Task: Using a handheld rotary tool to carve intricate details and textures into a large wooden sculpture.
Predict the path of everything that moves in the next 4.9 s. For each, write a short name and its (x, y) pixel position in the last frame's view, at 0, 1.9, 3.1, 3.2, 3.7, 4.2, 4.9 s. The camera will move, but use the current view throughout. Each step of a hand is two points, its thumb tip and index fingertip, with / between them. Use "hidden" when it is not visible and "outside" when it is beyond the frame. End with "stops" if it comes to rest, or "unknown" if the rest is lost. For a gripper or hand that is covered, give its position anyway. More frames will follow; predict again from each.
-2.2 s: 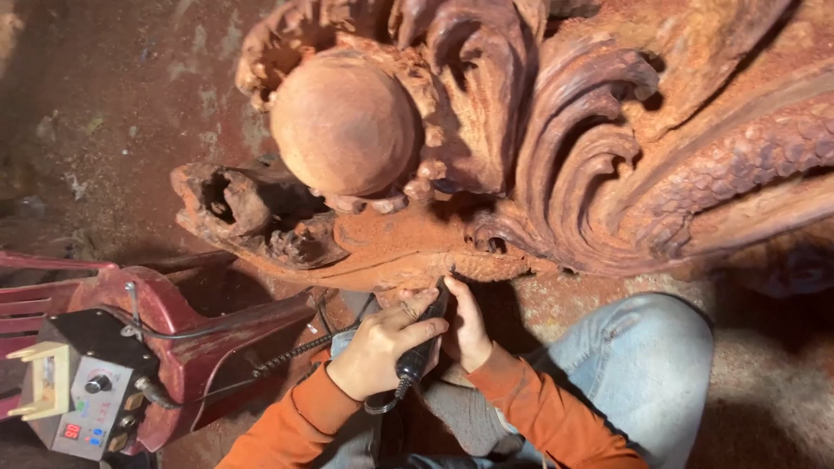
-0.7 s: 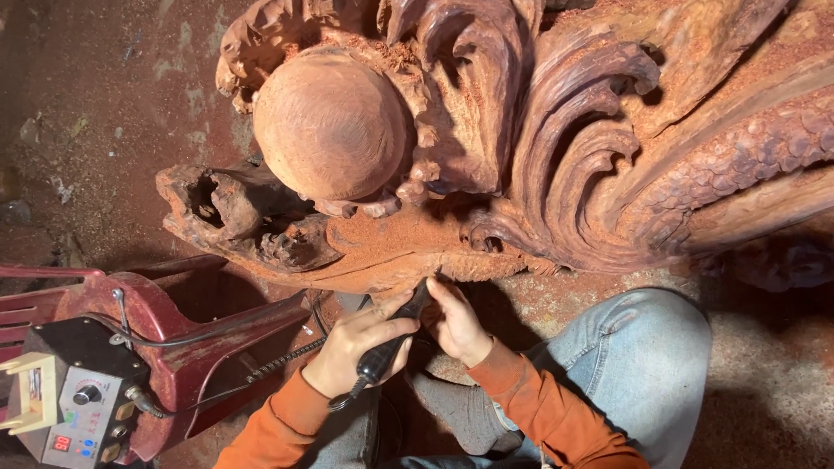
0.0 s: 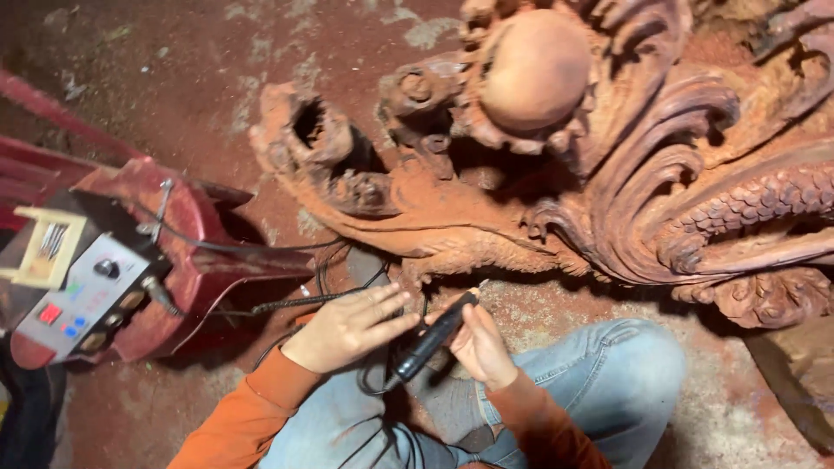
black rotary carving handpiece: (434, 337) (499, 354) (389, 345) (384, 343) (104, 264) (57, 229) (19, 265)
left hand: (391, 330)/(414, 313) (168, 275)/(144, 265) (404, 387)/(390, 318) (394, 376)/(387, 317) (116, 296)/(122, 262) (71, 259)/(47, 236) (147, 296)/(120, 268)
right hand: (465, 306)/(449, 307) (534, 315)/(512, 318) (414, 308)/(405, 300) (413, 309)/(404, 299) (475, 322)/(469, 314) (484, 326)/(478, 321) (474, 339)/(466, 338)

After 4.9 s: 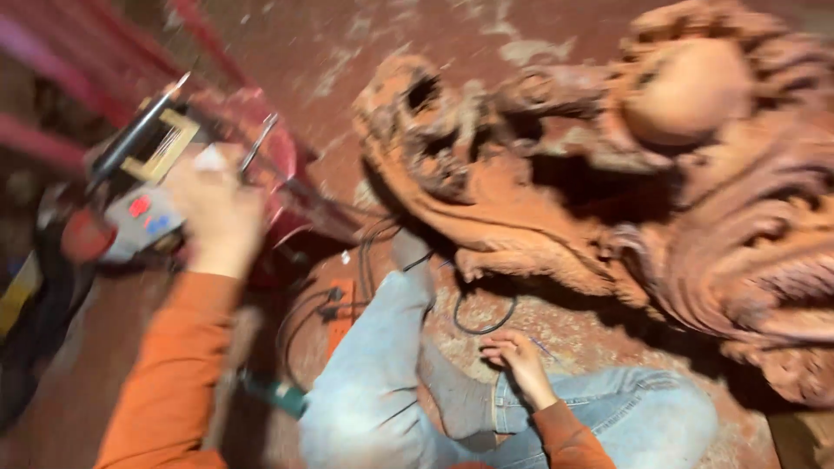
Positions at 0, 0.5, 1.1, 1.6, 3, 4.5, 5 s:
teal die grinder: (278, 393) (275, 387) hidden hidden (549, 365) (565, 324) (558, 332)
left hand: (246, 189)/(236, 153) (256, 340)/(248, 341) unknown
right hand: (502, 346)/(494, 342) (520, 360)/(518, 367) (523, 345)/(519, 353) (519, 334)/(510, 345) (592, 305)/(567, 310) (599, 283)/(557, 275) (573, 332)/(544, 316)

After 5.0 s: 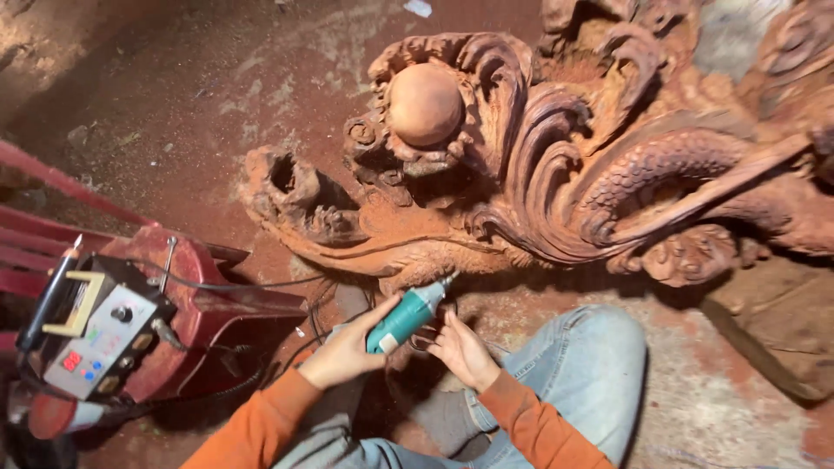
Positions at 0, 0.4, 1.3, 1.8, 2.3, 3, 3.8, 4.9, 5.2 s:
teal die grinder: (405, 318) (430, 324) (435, 222) (386, 232) (394, 254) (385, 277) (379, 258) (318, 255) (317, 259)
left hand: (383, 360)/(398, 297) (409, 371)/(420, 306) (410, 243)/(415, 199) (348, 250)/(355, 228) (388, 287)/(389, 257) (390, 282)/(399, 262) (397, 281)/(380, 257) (318, 291)/(301, 259) (318, 292)/(300, 261)
right hand: (453, 313)/(429, 311) (475, 313)/(452, 299) (478, 214)/(474, 209) (424, 201)/(422, 200) (427, 266)/(426, 252) (391, 230)/(400, 228) (371, 235)/(383, 230) (372, 236)/(384, 231) (340, 279)/(360, 266)

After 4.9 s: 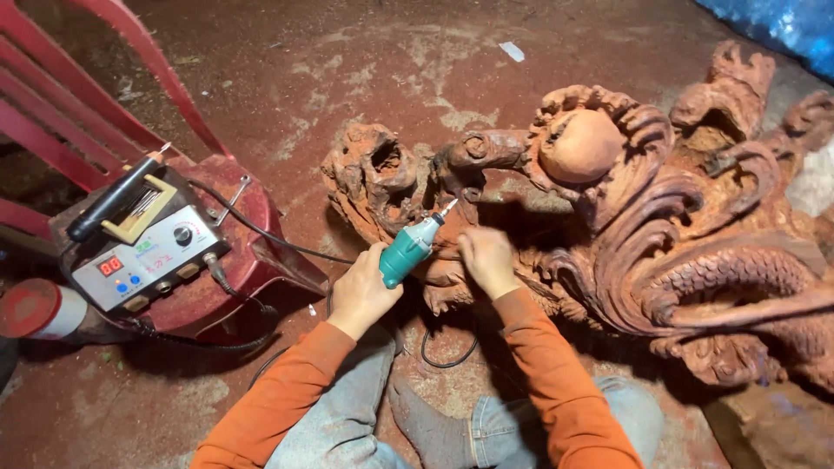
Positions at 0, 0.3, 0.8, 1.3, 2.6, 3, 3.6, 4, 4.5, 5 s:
teal die grinder: (407, 251) (405, 254) (412, 272) (444, 334) (460, 346) (460, 342) (462, 346) (475, 349) (471, 355) (470, 359)
left hand: (396, 287)/(387, 249) (397, 288)/(385, 251) (402, 305)/(398, 262) (437, 369)/(430, 327) (473, 366)/(479, 310) (471, 358)/(473, 310) (475, 357)/(474, 313) (499, 355)/(490, 310) (500, 362)/(486, 314) (497, 367)/(486, 316)
right hand: (449, 250)/(459, 248) (414, 281)/(432, 275) (442, 304)/(449, 279) (482, 320)/(466, 307) (490, 303)/(461, 314) (496, 304)/(460, 310) (498, 304)/(460, 309) (501, 303)/(462, 308) (493, 309)/(457, 311) (493, 312)/(455, 310)

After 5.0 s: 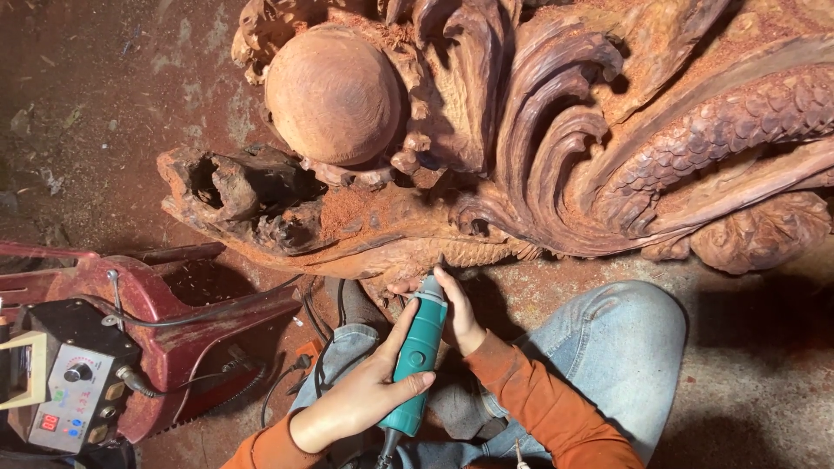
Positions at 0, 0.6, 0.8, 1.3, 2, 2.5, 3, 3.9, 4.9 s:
teal die grinder: (417, 354) (404, 357) (404, 356) (383, 346) (381, 343) (363, 341) (378, 348) (385, 350) (398, 356)
left hand: (428, 375)/(415, 300) (407, 384)/(405, 305) (409, 381)/(405, 303) (371, 382)/(387, 304) (368, 379)/(384, 301) (366, 367)/(359, 297) (385, 372)/(388, 342) (394, 373)/(396, 340) (407, 374)/(411, 348)
right hand: (442, 270)/(401, 287) (437, 272)/(397, 290) (438, 269)/(398, 291) (428, 275)/(414, 283) (425, 272)/(411, 286) (426, 267)/(395, 276) (423, 265)/(382, 269) (425, 265)/(382, 275) (427, 272)/(386, 280)

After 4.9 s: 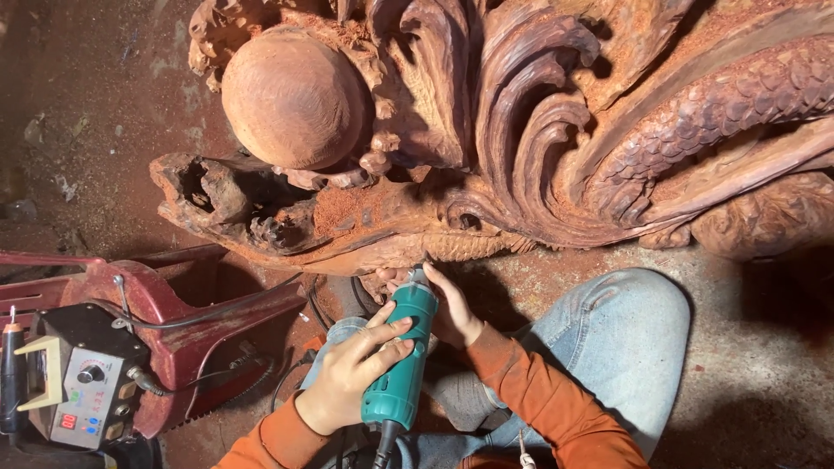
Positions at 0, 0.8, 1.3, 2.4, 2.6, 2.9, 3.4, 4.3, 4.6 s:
teal die grinder: (400, 352) (407, 354) (408, 355) (389, 355) (392, 354) (387, 358) (383, 357) (392, 366) (394, 368)
left hand: (408, 371)/(410, 345) (417, 377)/(417, 350) (418, 374)/(417, 351) (388, 375)/(394, 357) (391, 379)/(396, 357) (385, 375)/(391, 360) (380, 375)/(386, 364) (390, 373)/(389, 375) (394, 375)/(392, 377)
right hand: (428, 265)/(388, 275) (435, 268)/(394, 277) (435, 269)/(394, 275) (435, 270)/(394, 280) (435, 269)/(393, 281) (431, 272)/(392, 290) stops

